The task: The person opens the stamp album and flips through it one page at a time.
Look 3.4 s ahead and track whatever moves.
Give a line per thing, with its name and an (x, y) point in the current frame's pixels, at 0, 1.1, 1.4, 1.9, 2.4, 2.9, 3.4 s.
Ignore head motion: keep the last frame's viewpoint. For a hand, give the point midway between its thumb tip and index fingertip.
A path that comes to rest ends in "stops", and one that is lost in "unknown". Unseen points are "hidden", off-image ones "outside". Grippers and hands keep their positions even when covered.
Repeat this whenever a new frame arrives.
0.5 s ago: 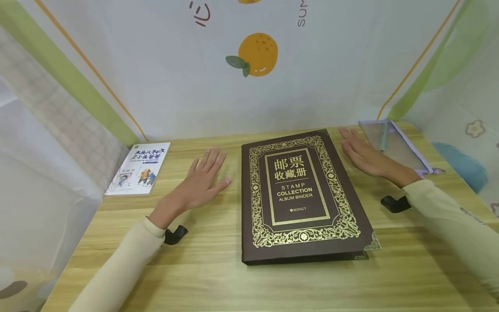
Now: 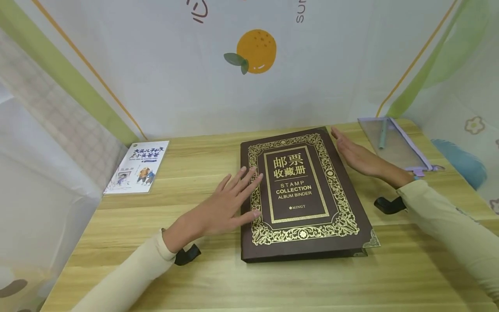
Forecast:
left hand: (260, 193) (295, 239) unknown
right hand: (336, 132) (330, 139) (331, 139) (330, 135) (329, 126) (326, 118) (326, 117)

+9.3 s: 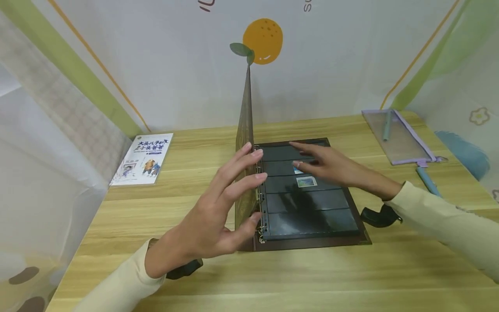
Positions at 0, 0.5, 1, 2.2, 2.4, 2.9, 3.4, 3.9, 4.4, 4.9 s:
brown stamp album binder: (285, 186) (282, 189) (279, 189) (278, 188) (279, 188) (278, 186) (272, 187) (265, 187) (262, 186) (256, 186)
left hand: (263, 195) (251, 193) (238, 194) (228, 193) (228, 194) (223, 193) (208, 195) (195, 194) (184, 194) (164, 198)
right hand: (292, 154) (293, 217) unknown

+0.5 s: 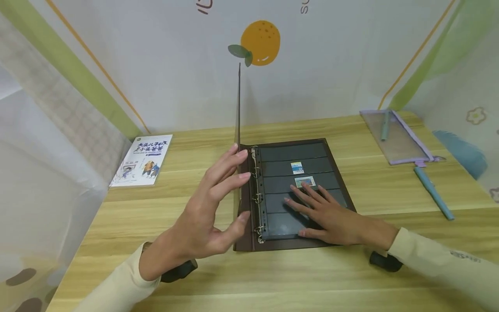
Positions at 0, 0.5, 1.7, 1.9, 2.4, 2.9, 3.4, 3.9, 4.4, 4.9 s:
brown stamp album binder: (279, 189) (275, 188) (275, 187) (275, 187) (275, 186) (269, 186) (261, 187) (259, 185) (253, 185) (250, 186)
left hand: (247, 193) (235, 194) (225, 193) (225, 193) (220, 192) (205, 194) (192, 194) (182, 194) (162, 198) (147, 202)

